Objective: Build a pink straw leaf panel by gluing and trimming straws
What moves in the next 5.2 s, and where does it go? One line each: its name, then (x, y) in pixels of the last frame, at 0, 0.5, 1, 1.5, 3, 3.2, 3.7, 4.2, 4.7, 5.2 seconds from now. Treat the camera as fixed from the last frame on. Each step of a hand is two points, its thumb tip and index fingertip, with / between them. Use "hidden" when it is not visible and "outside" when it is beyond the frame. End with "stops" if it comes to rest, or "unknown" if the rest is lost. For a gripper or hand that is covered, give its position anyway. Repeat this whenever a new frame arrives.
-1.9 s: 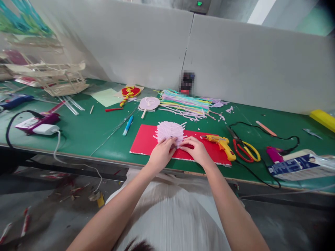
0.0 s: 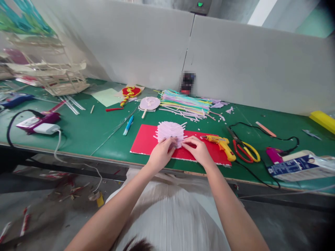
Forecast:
left hand: (173, 148)/(179, 144) (166, 147)/(174, 136) (171, 148)/(175, 137) (174, 147)/(175, 137) stops
right hand: (183, 144)/(182, 144) (175, 155)/(179, 136) (176, 157)/(178, 140) (176, 157)/(179, 141) (176, 157)/(178, 141) (178, 156)/(180, 141) (177, 157)/(178, 144) (183, 156)/(179, 147) stops

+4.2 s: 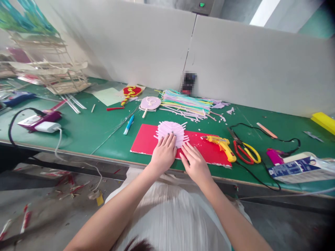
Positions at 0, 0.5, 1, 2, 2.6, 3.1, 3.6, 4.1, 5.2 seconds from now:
right hand: (183, 156)/(179, 147) (186, 157)/(179, 151) (184, 157)/(179, 149) (183, 157)/(179, 149) (182, 157)/(178, 149) (182, 157)/(178, 149) (184, 155)/(179, 146) (183, 156)/(177, 146) (179, 143)/(175, 140)

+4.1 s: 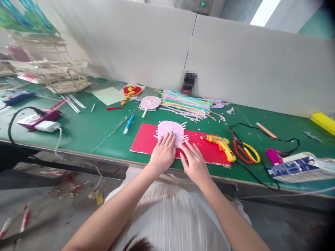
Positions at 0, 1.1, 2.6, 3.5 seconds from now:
yellow hot glue gun: (223, 143) (223, 143) (223, 143) (225, 136)
left hand: (174, 146)/(175, 136) (182, 139)/(185, 137) (176, 140)/(179, 141) (160, 126)/(159, 127)
right hand: (183, 155)/(177, 145) (179, 143)/(174, 139) (174, 146)/(171, 143) (227, 141)/(227, 146)

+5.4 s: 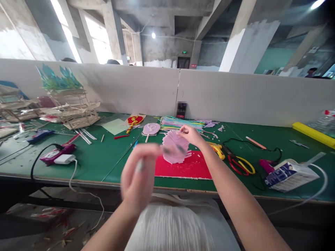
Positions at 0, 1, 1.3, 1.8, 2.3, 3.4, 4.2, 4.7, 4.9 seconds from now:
left hand: (134, 224)/(135, 217) (173, 147)/(173, 144) (172, 147)/(172, 144) (172, 147)/(172, 143) (173, 147)/(173, 144) (171, 146)/(172, 144) (160, 140)/(166, 137) (164, 142)/(166, 141) (169, 145)/(170, 143)
right hand: (177, 133)/(181, 133) (191, 139)/(187, 140) (189, 140)/(187, 140) (185, 143)/(184, 142) (186, 142)/(186, 144) unknown

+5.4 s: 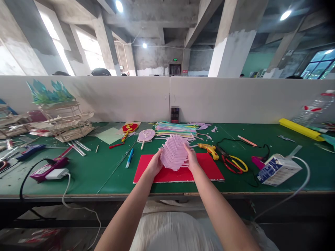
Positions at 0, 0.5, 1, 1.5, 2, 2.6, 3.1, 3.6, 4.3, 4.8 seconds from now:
pink straw leaf panel: (174, 153) (170, 164) (170, 171) (171, 157) (170, 154) (170, 154) (168, 156) (171, 156) (169, 158) (178, 146)
left hand: (162, 149)/(167, 148) (157, 147)/(167, 152) (156, 146)/(166, 143) (146, 147)/(152, 143) (179, 162)/(180, 149) (178, 161)/(179, 148) (177, 160)/(178, 147) (171, 156)/(169, 143) (172, 157)/(173, 145) (166, 150)/(164, 145)
right hand: (184, 144)/(182, 146) (176, 150)/(175, 151) (174, 154)/(172, 155) (181, 146)/(179, 147) (180, 148)/(178, 148) (181, 146)/(179, 147) (179, 149)/(178, 149) (181, 146)/(178, 146) (179, 148)/(177, 148) (190, 142)/(184, 144)

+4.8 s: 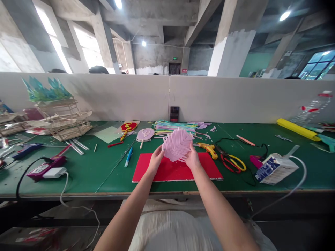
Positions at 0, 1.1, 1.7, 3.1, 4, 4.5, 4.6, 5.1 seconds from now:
pink straw leaf panel: (177, 145) (166, 147) (169, 149) (165, 149) (166, 151) (164, 150) (167, 151) (171, 146)
right hand: (189, 141)/(183, 144) (178, 148)/(179, 148) (178, 147)/(176, 144) (171, 154)/(172, 141) (175, 154)/(168, 147) (179, 148)/(177, 140) (180, 146)/(176, 142) (176, 146)/(177, 137)

